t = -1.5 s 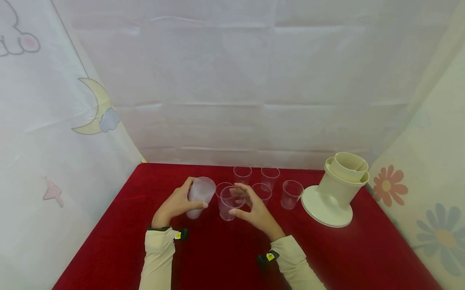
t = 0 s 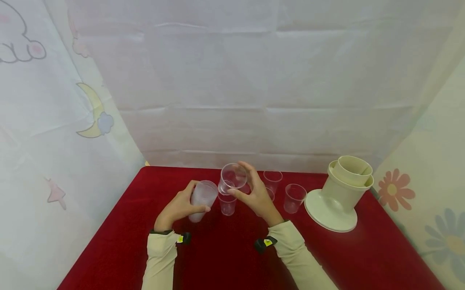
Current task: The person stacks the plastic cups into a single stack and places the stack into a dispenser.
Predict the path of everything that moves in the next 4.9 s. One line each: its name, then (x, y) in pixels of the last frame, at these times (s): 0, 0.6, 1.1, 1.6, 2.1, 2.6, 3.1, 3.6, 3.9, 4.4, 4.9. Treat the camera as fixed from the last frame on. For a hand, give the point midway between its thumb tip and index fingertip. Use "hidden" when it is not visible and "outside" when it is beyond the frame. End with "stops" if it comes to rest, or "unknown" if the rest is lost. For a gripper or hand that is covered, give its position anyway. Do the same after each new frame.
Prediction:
clear plastic cup: (232, 179) (218, 178) (213, 184) (211, 187) (208, 192) hidden hidden hidden hidden hidden hidden
right hand: (238, 178) (225, 177) (220, 181) (217, 185) (217, 188) (231, 189) (245, 190) (257, 185) (273, 179) (283, 175) (290, 174)

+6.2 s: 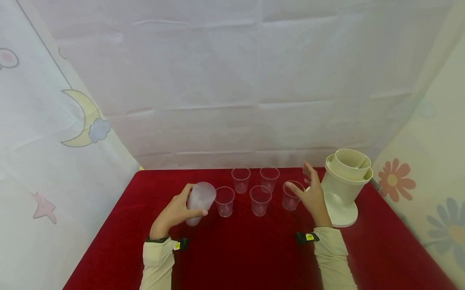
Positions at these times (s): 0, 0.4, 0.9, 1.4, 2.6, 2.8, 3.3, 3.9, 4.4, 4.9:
clear plastic cup: (292, 196) (292, 196) (292, 196) (292, 195) (289, 190) (289, 189) (289, 185) (290, 181) (286, 179) (280, 178)
right hand: (302, 174) (302, 176) (298, 181) (297, 185) (295, 185) (295, 184) (297, 181) (298, 177) (294, 176) (289, 175)

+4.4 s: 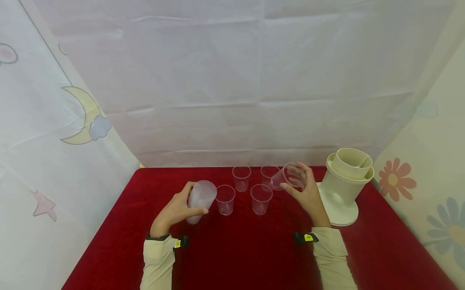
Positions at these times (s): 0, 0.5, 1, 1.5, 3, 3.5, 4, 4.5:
clear plastic cup: (288, 177) (283, 176) (277, 177) (267, 179) (240, 177) (230, 178) (221, 179) (213, 185)
right hand: (295, 175) (290, 173) (284, 175) (274, 178) (247, 175) (235, 176) (226, 177) (216, 182)

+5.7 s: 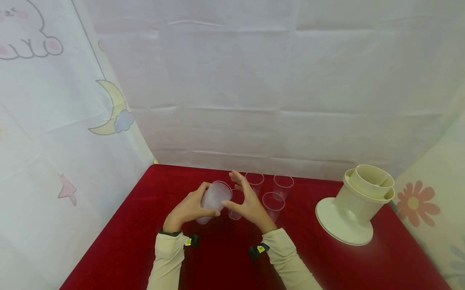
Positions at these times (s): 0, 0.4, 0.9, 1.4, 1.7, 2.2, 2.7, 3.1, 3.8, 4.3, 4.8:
right hand: (233, 188) (241, 187) (255, 188) (268, 185) (274, 184) (278, 187) (278, 193) (277, 197) (277, 201) (276, 205) (274, 204)

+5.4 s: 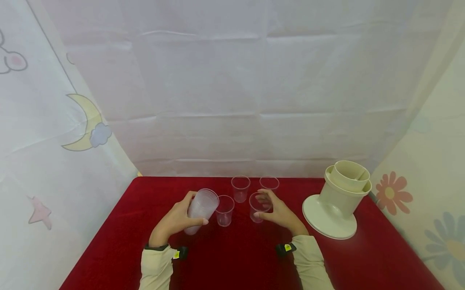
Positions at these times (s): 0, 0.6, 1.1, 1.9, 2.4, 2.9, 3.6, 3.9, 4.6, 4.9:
clear plastic cup: (259, 207) (259, 203) (258, 199) (259, 194) (256, 193) (251, 192) (237, 193) (231, 195) (219, 199) (213, 201)
right hand: (262, 204) (261, 200) (262, 198) (262, 193) (260, 192) (256, 192) (244, 193) (239, 194) (226, 198) (222, 199)

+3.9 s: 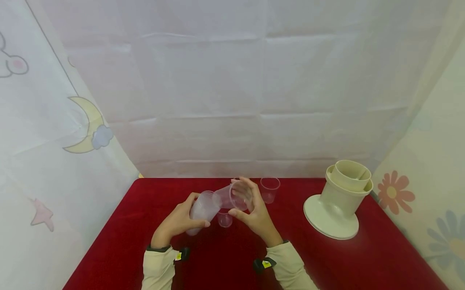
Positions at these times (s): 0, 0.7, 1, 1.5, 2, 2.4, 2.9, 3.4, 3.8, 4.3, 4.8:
clear plastic cup: (232, 196) (220, 200) (213, 202) hidden hidden hidden hidden hidden hidden hidden hidden
right hand: (239, 195) (226, 198) (223, 200) (230, 196) (234, 196) (235, 198) (234, 200) (233, 203) stops

